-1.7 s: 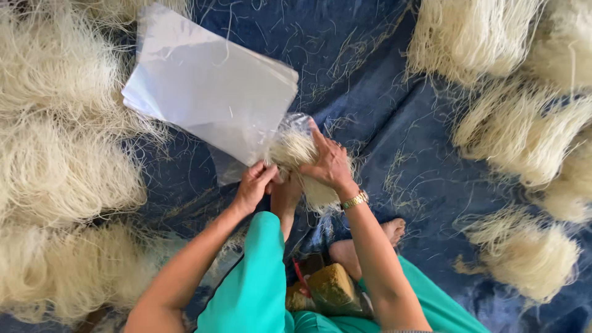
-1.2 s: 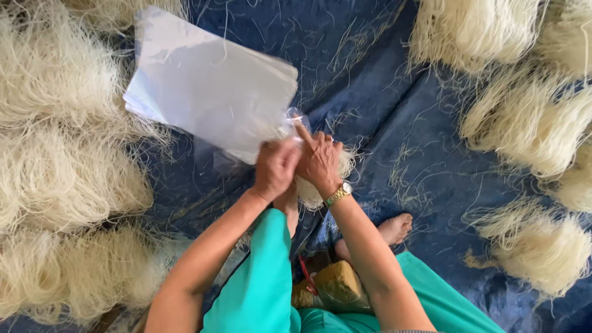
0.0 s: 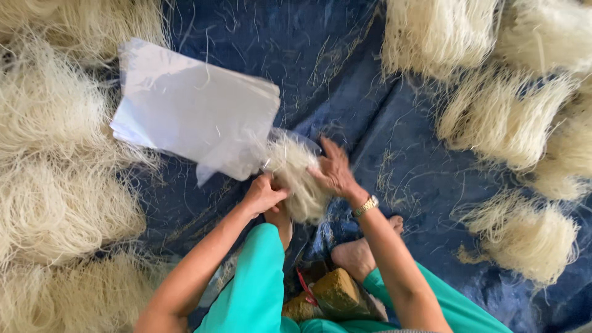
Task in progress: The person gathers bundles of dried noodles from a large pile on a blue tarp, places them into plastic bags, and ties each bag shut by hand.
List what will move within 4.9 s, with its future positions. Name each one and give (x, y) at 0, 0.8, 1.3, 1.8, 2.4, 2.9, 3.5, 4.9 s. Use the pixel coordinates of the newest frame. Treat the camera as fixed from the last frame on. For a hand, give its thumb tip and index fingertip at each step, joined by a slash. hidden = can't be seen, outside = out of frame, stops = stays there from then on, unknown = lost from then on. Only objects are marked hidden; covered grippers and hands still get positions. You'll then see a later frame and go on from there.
bundle of dried noodles: (298, 178) (287, 163) (289, 169) (281, 163) (273, 157) (263, 150) (265, 149) (278, 130)
clear plastic bag: (254, 155) (236, 138) (244, 137) (244, 129) (246, 128) (246, 125) (253, 121) (263, 102)
left hand: (293, 196)/(286, 192) (259, 190)/(252, 183) (275, 175)/(261, 165) (292, 177)/(292, 179) (284, 184)/(287, 181) (291, 186)/(295, 182) (276, 188)/(279, 190) (258, 167)/(254, 152)
right hand: (306, 178)/(320, 145) (274, 200)/(287, 148) (280, 188)/(291, 135) (281, 184)/(283, 159) (291, 187)/(300, 152) (283, 188)/(289, 174) (274, 197)/(282, 161) (279, 172)/(287, 162)

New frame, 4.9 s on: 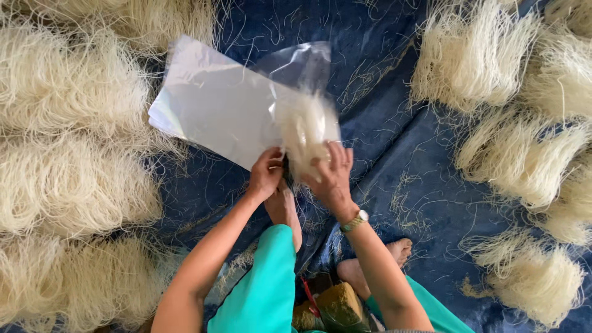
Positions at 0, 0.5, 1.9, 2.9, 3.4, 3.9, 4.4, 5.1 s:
bundle of dried noodles: (308, 137) (299, 163) (314, 132) (291, 115) (332, 221) (351, 266) (375, 247) (390, 235)
clear plastic bag: (298, 109) (295, 132) (306, 110) (290, 102) (331, 218) (351, 266) (374, 247) (390, 238)
left hand: (282, 170)/(281, 154) (301, 173)/(303, 159) (315, 182)/(307, 175) (287, 166)/(285, 167) (290, 195)/(286, 199) (314, 228)/(311, 233) (346, 214)/(340, 214) (358, 228)/(371, 206)
right hand: (303, 176)/(313, 168) (322, 191)/(325, 186) (307, 184)/(324, 157) (315, 150)/(319, 155) (378, 228)/(374, 223) (411, 272)/(407, 272) (392, 259)/(401, 257) (427, 253)/(432, 229)

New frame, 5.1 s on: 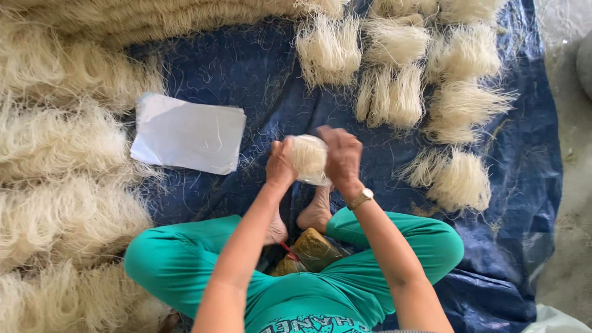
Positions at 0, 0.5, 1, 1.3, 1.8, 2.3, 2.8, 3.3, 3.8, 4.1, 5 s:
bundle of dried noodles: (308, 157) (307, 168) (294, 180) (301, 176) (280, 172) (296, 160) (298, 156) (299, 155) (296, 157) (301, 163) (302, 168)
clear plastic bag: (309, 159) (308, 168) (295, 179) (303, 174) (285, 171) (302, 159) (303, 155) (304, 154) (303, 157) (306, 162) (308, 167)
left hand: (291, 166)/(292, 146) (268, 167)/(284, 151) (264, 181)/(276, 164) (270, 180)/(284, 159) (327, 174)/(337, 161) (282, 160)/(265, 156) (288, 159)/(265, 150) (295, 148)/(268, 145) (292, 152)/(272, 144) (296, 153)/(274, 151) (289, 163)/(281, 164)
right hand: (334, 158)/(322, 136) (340, 162)/(351, 167) (329, 176)/(341, 182) (335, 174)/(351, 187) (320, 188)/(321, 191) (318, 169)/(322, 163) (315, 161)/(318, 151) (318, 157)/(316, 146) (311, 163)/(309, 146) (302, 183)/(314, 150) (320, 178)/(325, 169)

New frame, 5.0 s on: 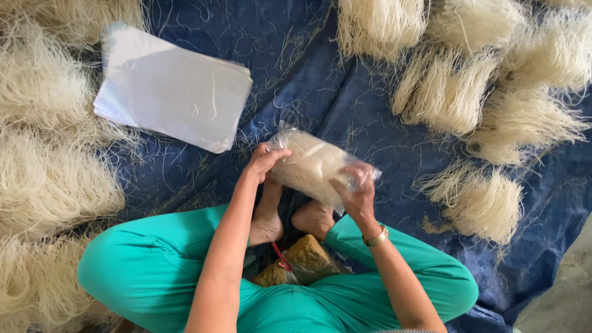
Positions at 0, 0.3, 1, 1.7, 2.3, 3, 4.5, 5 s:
bundle of dried noodles: (310, 166) (310, 170) (306, 172) (309, 174) (309, 176) (322, 142) (270, 196) (301, 189)
clear plastic bag: (318, 167) (317, 171) (314, 174) (314, 174) (310, 177) (322, 154) (281, 196) (305, 192)
left hand: (295, 157)/(284, 152) (294, 164)/(280, 157) (298, 173)/(289, 157) (294, 187)/(262, 146) (321, 168)/(306, 167) (292, 184)/(288, 193) (342, 229)/(342, 231) (333, 258)/(330, 260)
right hand: (330, 188)/(339, 178) (324, 193)/(324, 174) (316, 203)/(306, 199) (323, 175)/(327, 157) (347, 208)/(369, 202) (375, 170)/(371, 170) (327, 193)/(332, 181) (323, 223)/(338, 233)

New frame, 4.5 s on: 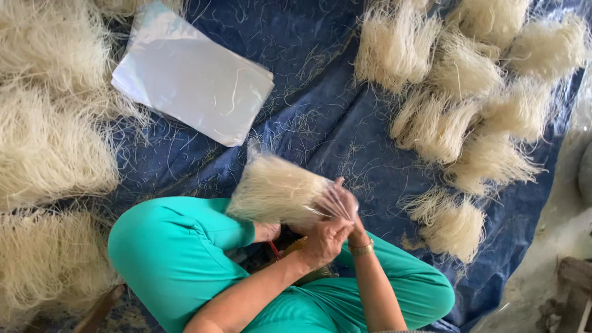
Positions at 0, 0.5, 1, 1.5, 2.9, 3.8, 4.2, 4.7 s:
bundle of dried noodles: (279, 192) (316, 189) (327, 187) (320, 194) (321, 179) (314, 170) (316, 165) (323, 162)
clear plastic bag: (290, 194) (319, 192) (333, 192) (329, 195) (329, 183) (322, 175) (323, 169) (333, 166)
left hand: (353, 228)/(352, 230) (345, 254)/(340, 256) (373, 233)/(364, 217) (345, 213)/(343, 212) (358, 226)/(361, 225) (391, 193)/(383, 190) (386, 194)/(374, 189) (313, 158)/(291, 148)
right hand: (329, 197)/(334, 187) (329, 223)/(342, 234) (334, 224)/(350, 222) (332, 215)/(333, 201) (337, 207)/(335, 210) (364, 186)/(359, 181) (332, 190)/(340, 183) (328, 188)/(354, 170)

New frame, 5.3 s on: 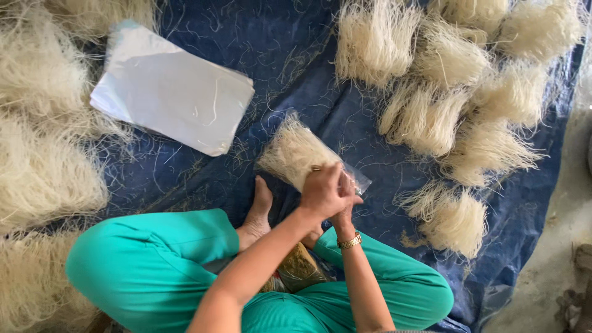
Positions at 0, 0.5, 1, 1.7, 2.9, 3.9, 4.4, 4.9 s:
bundle of dried noodles: (298, 157) (301, 162) (322, 169) (288, 202) (291, 175) (305, 170) (319, 178) (315, 182)
clear plastic bag: (308, 163) (311, 167) (330, 173) (291, 202) (292, 172) (308, 164) (323, 171) (320, 176)
left hand: (355, 197)/(336, 170) (361, 204)/(345, 181) (327, 184)/(321, 189) (263, 182)/(263, 183) (264, 178)/(264, 157) (295, 156)/(300, 160) (307, 169)/(315, 162) (307, 161)/(316, 148)
right hand: (321, 192)/(337, 173) (319, 189)/(325, 171) (304, 199)/(309, 172) (324, 187)/(332, 179) (313, 202)/(319, 167) (326, 170)/(317, 177) (338, 172)/(334, 174) (348, 169)/(344, 172)

